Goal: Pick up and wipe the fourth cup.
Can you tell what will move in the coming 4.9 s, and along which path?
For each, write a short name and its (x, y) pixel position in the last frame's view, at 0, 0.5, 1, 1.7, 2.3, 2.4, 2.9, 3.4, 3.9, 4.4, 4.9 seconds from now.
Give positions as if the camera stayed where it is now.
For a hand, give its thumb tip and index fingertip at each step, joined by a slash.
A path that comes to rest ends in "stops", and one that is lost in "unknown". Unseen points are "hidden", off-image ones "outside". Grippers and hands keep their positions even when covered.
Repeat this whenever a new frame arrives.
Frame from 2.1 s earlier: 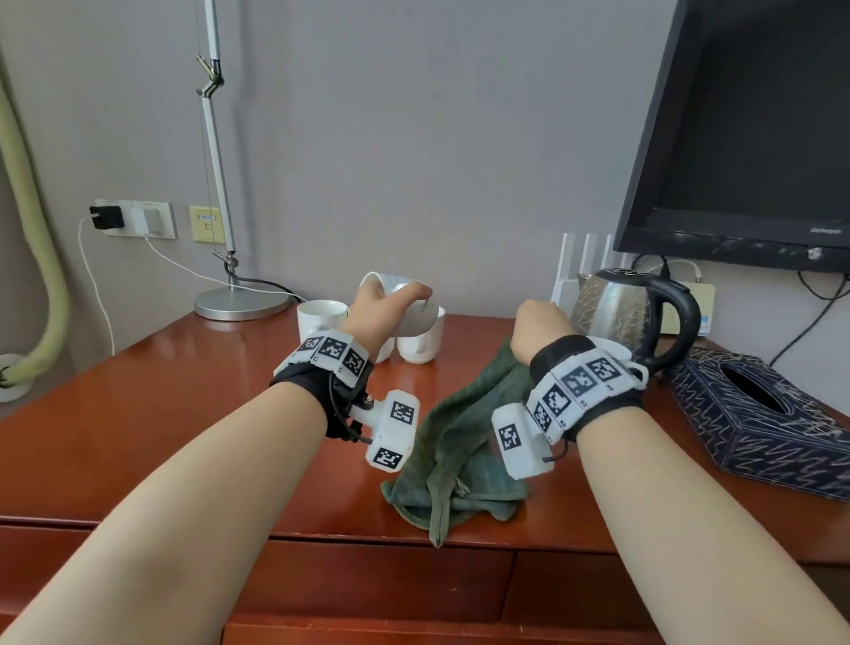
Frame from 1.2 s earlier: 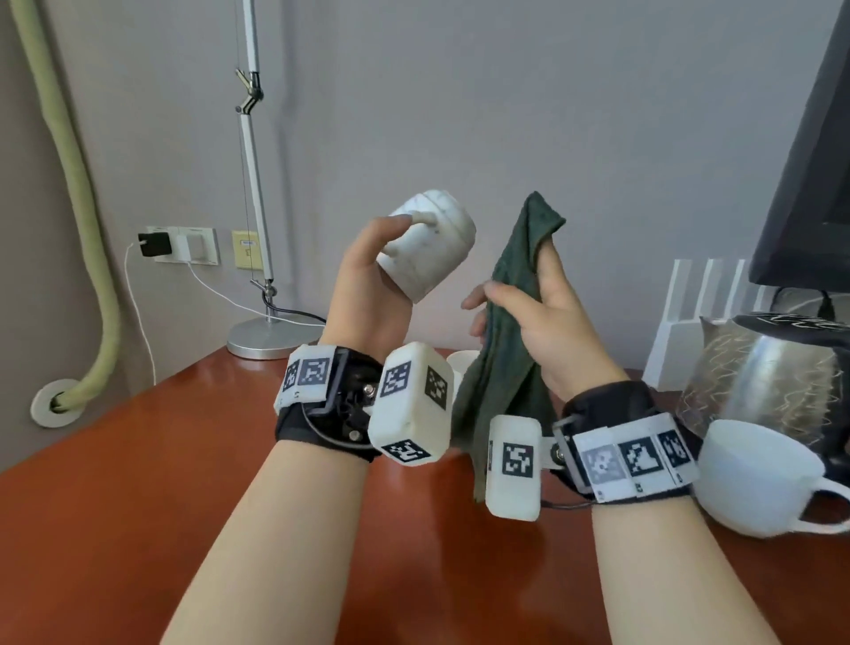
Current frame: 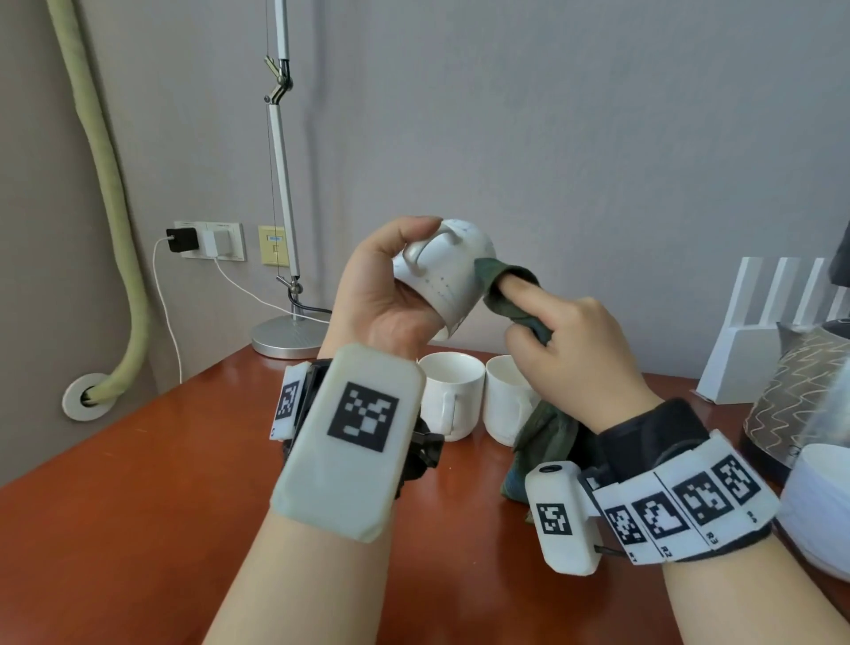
white cup with blue marks: (448, 273) (462, 274) (472, 272) (490, 276) (477, 271) (478, 266) (478, 269) (489, 263) (490, 264) (499, 282) (487, 271)
dark green cloth: (545, 416) (556, 418) (547, 422) (541, 437) (548, 438) (552, 434) (553, 428) (540, 438) (553, 441) (568, 424) (539, 450)
left hand: (450, 222)/(446, 224) (468, 223)/(475, 228) (483, 223)/(488, 234) (496, 223)/(505, 240) (473, 215)/(480, 230) (473, 210)/(478, 224) (456, 199)/(482, 234) (458, 200)/(499, 240) (450, 204)/(497, 238) (459, 210)/(511, 246) (430, 211)/(476, 237)
right hand: (527, 326)/(485, 280) (536, 322)/(493, 274) (515, 329)/(472, 276) (500, 346)/(454, 295) (507, 354)/(454, 314) (516, 350)/(459, 303) (538, 339)/(492, 274) (512, 349)/(461, 305) (522, 341)/(480, 291) (562, 325)/(536, 258) (513, 358)/(470, 316)

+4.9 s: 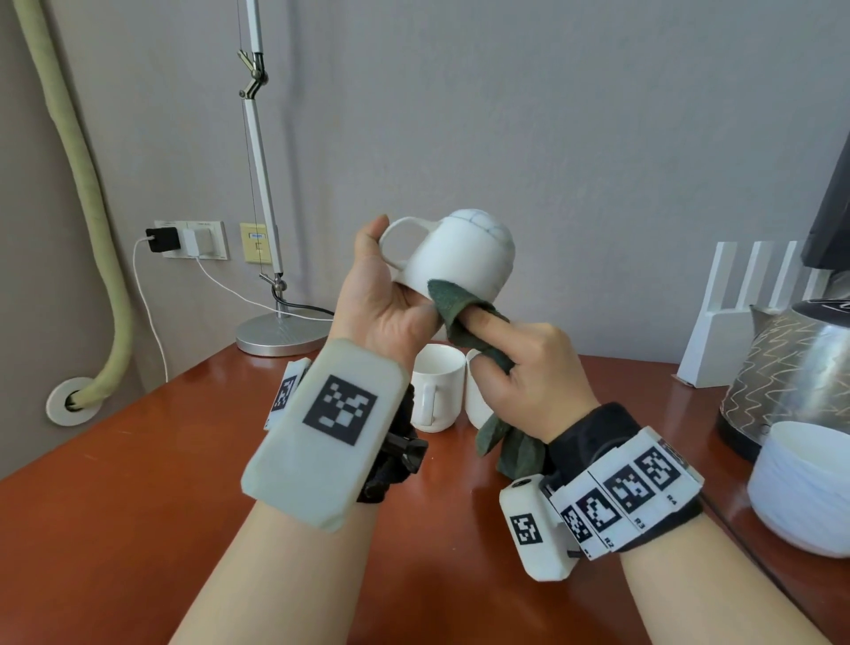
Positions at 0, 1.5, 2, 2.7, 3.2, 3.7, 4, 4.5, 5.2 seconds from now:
white cup with blue marks: (460, 261) (451, 245) (456, 275) (467, 268) (454, 269) (474, 266) (455, 272) (457, 259) (453, 274)
dark green cloth: (511, 436) (536, 401) (546, 401) (545, 403) (512, 423) (534, 402) (518, 416) (527, 410) (543, 394)
left hand: (400, 202)/(449, 228) (427, 207)/(450, 206) (468, 246)/(487, 237) (506, 306)/(502, 276) (485, 265)/(490, 255) (486, 328)/(495, 272) (469, 262)/(484, 261) (477, 278)/(482, 254) (475, 314)/(450, 244)
right hand: (485, 346)/(443, 306) (515, 307)/(484, 245) (524, 311)/(488, 232) (519, 320)/(503, 223) (493, 340)/(496, 251) (510, 329)/(515, 226) (504, 336)/(509, 238) (514, 329)/(520, 230) (523, 314)/(490, 228)

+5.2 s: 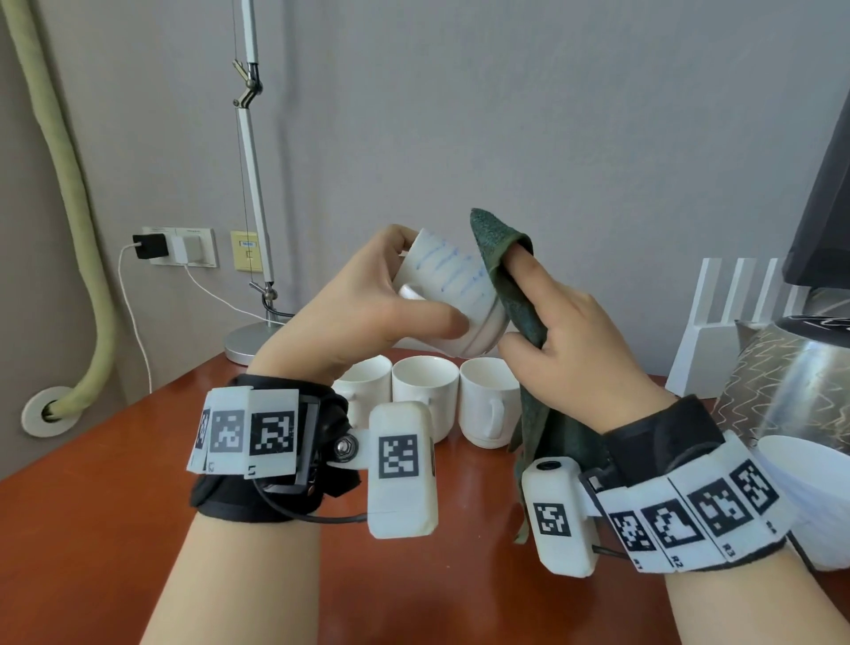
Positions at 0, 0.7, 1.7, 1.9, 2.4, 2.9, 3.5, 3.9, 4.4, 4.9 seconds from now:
white cup with blue marks: (450, 290) (428, 251) (400, 283) (391, 285) (393, 292) (389, 300) (384, 302) (400, 321) (405, 328) (415, 266)
dark green cloth: (539, 410) (533, 420) (504, 452) (517, 441) (509, 443) (506, 448) (499, 462) (497, 456) (491, 461) (518, 403)
left hand: (473, 330)/(446, 259) (456, 304)/(415, 213) (408, 334)/(413, 283) (401, 332)/(398, 280) (398, 353)/(416, 277) (404, 367)/(413, 295) (406, 377)/(400, 271) (419, 390)/(424, 276) (432, 389)/(414, 249) (403, 380)/(402, 204)
right hand: (518, 330)/(487, 244) (511, 340)/(472, 261) (479, 372)/(414, 309) (496, 365)/(438, 295) (495, 369)/(431, 298) (493, 375)/(414, 311) (472, 386)/(399, 329) (478, 382)/(411, 299) (465, 373)/(401, 299) (493, 298)/(524, 207)

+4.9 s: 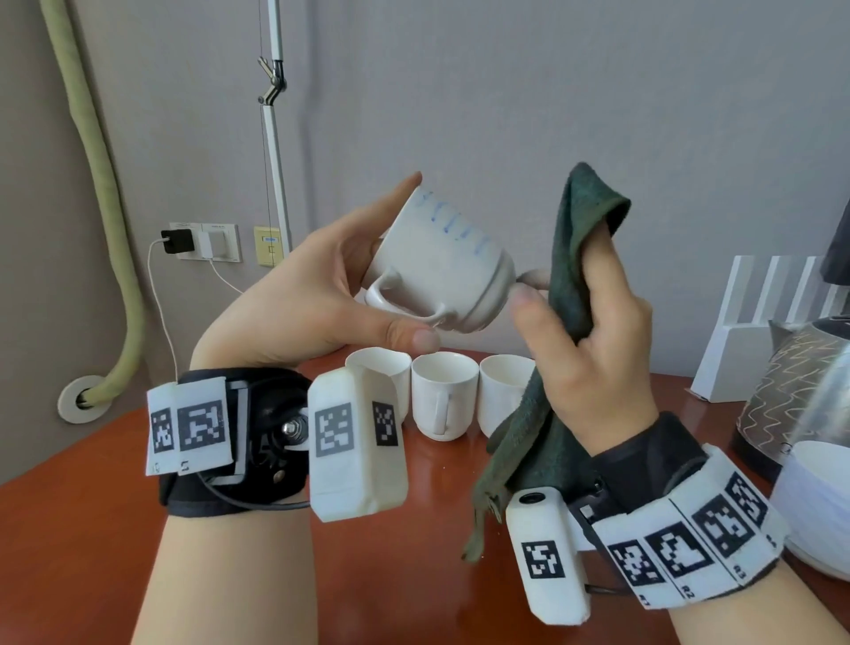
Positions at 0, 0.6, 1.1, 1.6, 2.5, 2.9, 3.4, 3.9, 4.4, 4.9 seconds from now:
white cup with blue marks: (441, 261) (465, 267) (459, 269) (468, 264) (423, 236) (429, 251) (439, 264) (429, 261) (424, 267) (447, 294)
dark green cloth: (545, 399) (525, 410) (534, 405) (546, 400) (527, 431) (536, 427) (545, 428) (534, 442) (534, 449) (538, 439)
left hand: (428, 374)/(427, 198) (470, 340)/(439, 181) (439, 341)/(417, 171) (456, 323)/(436, 192) (428, 297)/(378, 166) (440, 310)/(393, 168) (457, 331)/(413, 184) (432, 311)/(397, 182) (433, 306)/(386, 194) (450, 340)/(434, 209)
right hand: (521, 293)/(553, 201) (450, 341)/(545, 213) (459, 348)/(543, 218) (472, 347)/(536, 209) (495, 363)/(451, 303) (515, 344)/(481, 270) (525, 351)/(482, 268) (515, 367)/(447, 288) (510, 368)/(438, 291) (521, 356)/(462, 261)

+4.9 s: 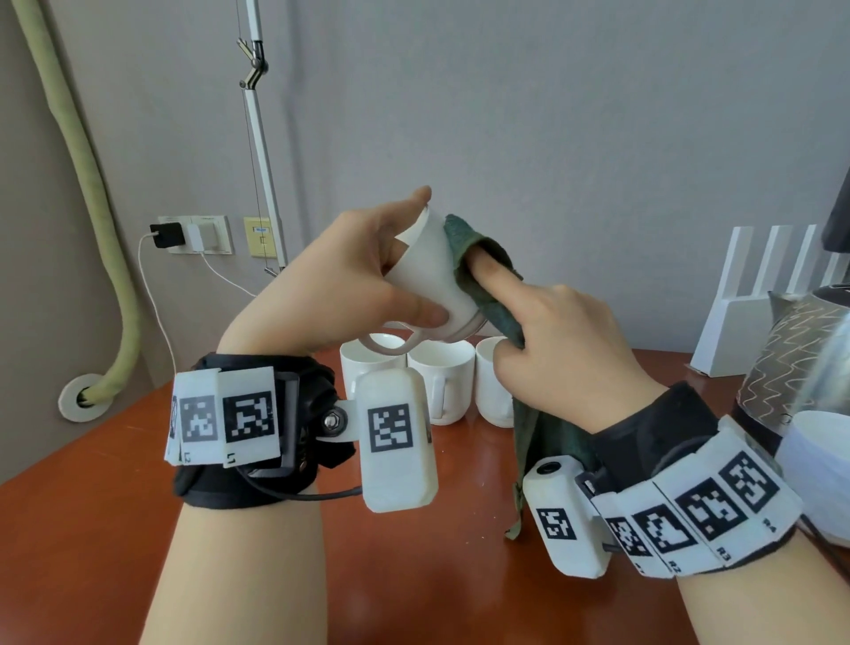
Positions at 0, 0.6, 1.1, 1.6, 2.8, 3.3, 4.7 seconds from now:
white cup with blue marks: (437, 275) (431, 269) (469, 237) (498, 221) (431, 209) (444, 208) (471, 230)
dark green cloth: (534, 419) (531, 420) (529, 373) (552, 366) (509, 399) (506, 413) (523, 392)
left hand: (441, 322)/(421, 187) (446, 326)/(424, 180) (469, 299)/(452, 150) (468, 227)/(434, 160) (451, 254)/(366, 126) (441, 242)/(384, 137) (459, 289)/(450, 127)
right hand: (514, 335)/(451, 240) (511, 338)/(448, 247) (483, 279)/(517, 205) (483, 287)/(583, 179) (493, 326)/(456, 254) (490, 331)/(454, 260) (515, 311)/(513, 193)

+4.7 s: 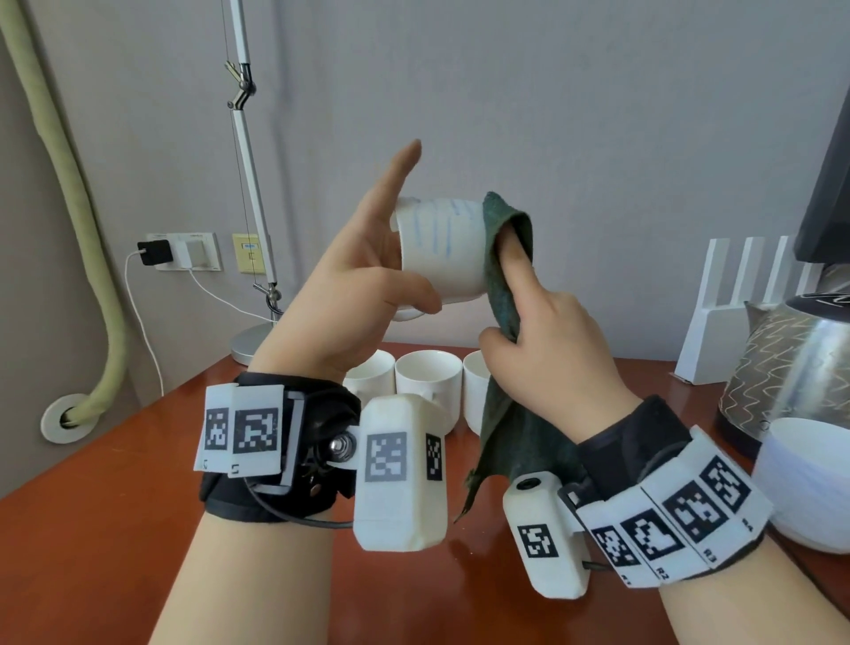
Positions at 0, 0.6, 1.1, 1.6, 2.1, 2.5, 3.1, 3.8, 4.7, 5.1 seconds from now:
white cup with blue marks: (452, 250) (444, 240) (471, 268) (444, 257) (442, 265) (434, 257) (400, 260) (396, 261) (415, 248) (432, 234)
dark green cloth: (507, 407) (499, 421) (539, 402) (481, 435) (538, 429) (535, 384) (502, 403) (472, 431) (510, 380) (493, 420)
left hand: (440, 308)/(429, 151) (437, 288)/(416, 165) (424, 328)/(500, 168) (419, 312)/(434, 176) (403, 321)/(427, 181) (401, 300)/(404, 180) (365, 290)/(360, 196) (372, 292)/(360, 193) (398, 289)/(364, 181) (433, 278)/(360, 166)
right hand: (497, 328)/(493, 213) (488, 346)/(500, 247) (507, 332)/(526, 204) (474, 349)/(502, 235) (514, 341)/(506, 314) (516, 268)/(513, 219) (507, 263)/(483, 272) (477, 318)/(459, 333) (478, 280)/(550, 173) (469, 314)/(434, 227)

